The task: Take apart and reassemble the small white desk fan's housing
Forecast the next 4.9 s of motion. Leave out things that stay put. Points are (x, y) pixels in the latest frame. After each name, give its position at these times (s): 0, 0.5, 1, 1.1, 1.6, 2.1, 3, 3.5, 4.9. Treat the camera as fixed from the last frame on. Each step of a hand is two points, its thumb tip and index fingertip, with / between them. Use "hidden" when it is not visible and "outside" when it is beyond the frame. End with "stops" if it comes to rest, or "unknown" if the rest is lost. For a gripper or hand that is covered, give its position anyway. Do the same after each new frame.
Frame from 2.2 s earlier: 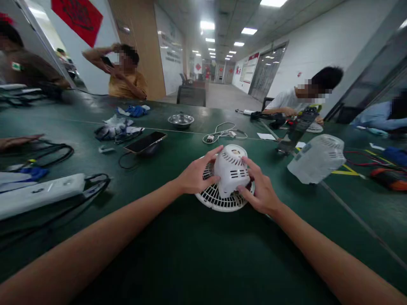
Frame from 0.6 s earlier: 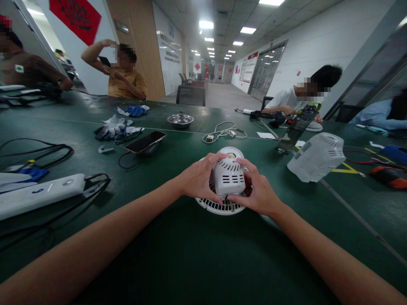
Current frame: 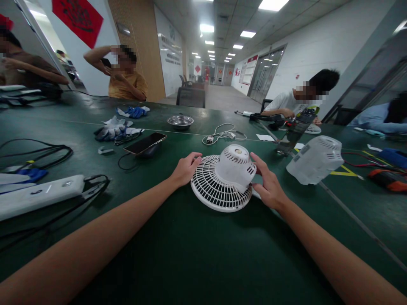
white round fan grille with motor: (220, 183) (217, 179) (227, 167) (227, 170) (225, 170) (219, 166) stops
white vented motor cover: (236, 167) (241, 163) (238, 169) (238, 170) (268, 157) (277, 165) (277, 165) (277, 165) hidden
stack of white motor covers: (315, 160) (315, 160) (315, 160) (315, 160) (315, 160) (322, 156) (316, 156) (322, 138) (319, 150)
left hand: (201, 157)/(203, 155) (189, 147)/(200, 147) (208, 162)/(209, 160) (209, 163)/(209, 162) (208, 166)/(207, 165) (205, 164)/(204, 161) stops
right hand: (251, 182)/(250, 154) (240, 182)/(257, 150) (248, 168)/(235, 172) (248, 168)/(234, 173) (262, 165)/(277, 152) (296, 158)/(316, 144) (296, 166)/(319, 165) (294, 153)/(321, 149) (293, 170)/(327, 162)

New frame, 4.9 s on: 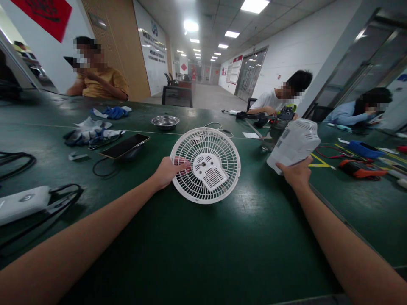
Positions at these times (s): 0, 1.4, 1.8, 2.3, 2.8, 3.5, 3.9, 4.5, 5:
white round fan grille with motor: (206, 165) (206, 166) (206, 165) (207, 165) (203, 166) (206, 178) (201, 183) stops
white vented motor cover: hidden (312, 133) (268, 139) (241, 158) (236, 155) (236, 155) (236, 155) (235, 157) (235, 153)
stack of white motor covers: (294, 146) (287, 154) stops
left hand: (190, 164)/(190, 163) (190, 164)/(191, 161) (190, 164)/(190, 162) (188, 160)/(189, 162) (189, 162)/(187, 162) (173, 146)/(191, 160) (188, 162)/(193, 163) stops
right hand: (275, 165)/(304, 156) (299, 150)/(325, 140) (266, 156)/(284, 143) (238, 169)/(248, 161) (222, 174)/(212, 178) (225, 179)/(228, 164) (223, 182)/(223, 165) (238, 169)/(247, 151) (248, 158)/(241, 158)

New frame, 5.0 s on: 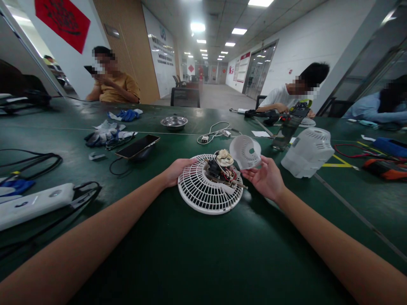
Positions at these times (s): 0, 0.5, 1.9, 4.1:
white round fan grille with motor: (211, 182) (210, 185) (206, 198) (206, 198)
white vented motor cover: (245, 152) (227, 161) (222, 167) (221, 170)
left hand: (197, 161)/(203, 163) (197, 161)/(202, 163) (213, 183)/(217, 160) (214, 188)/(216, 166)
right hand: (260, 157)/(251, 157) (235, 179)/(249, 146) (230, 188)/(234, 154) unknown

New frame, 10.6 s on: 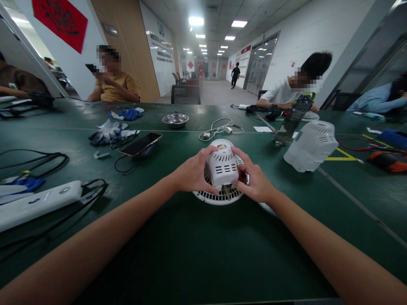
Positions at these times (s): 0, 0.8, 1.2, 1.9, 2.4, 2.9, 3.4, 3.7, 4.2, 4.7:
white round fan grille with motor: (219, 182) (217, 174) stops
white vented motor cover: (223, 164) (228, 158) stops
left hand: (216, 193)/(218, 148) (196, 154)/(199, 152) stops
right hand: (232, 181)/(231, 148) (241, 168)/(237, 160) (244, 167)/(241, 166) stops

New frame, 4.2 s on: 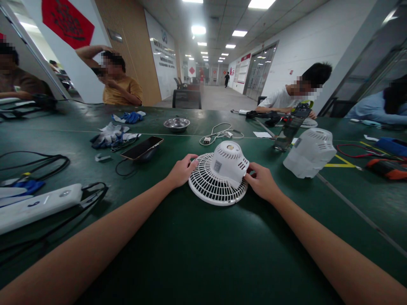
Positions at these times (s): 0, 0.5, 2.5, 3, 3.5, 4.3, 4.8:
white round fan grille with motor: (218, 179) (218, 179) (223, 170) (217, 165) stops
white vented motor cover: (230, 163) (229, 163) (234, 169) (273, 157) (274, 161) (274, 161) hidden
stack of white motor covers: (309, 152) (309, 152) (309, 152) (309, 152) (313, 152) (327, 131) (290, 144)
left hand: (198, 160)/(199, 157) (198, 160)/(199, 157) (205, 165)/(203, 165) (202, 164)/(199, 163) stops
right hand: (243, 172)/(241, 171) (244, 172)/(241, 171) (239, 169)/(233, 170) (269, 165)/(281, 147) (304, 158)/(336, 147) (299, 148)/(334, 143) (280, 156)/(304, 147)

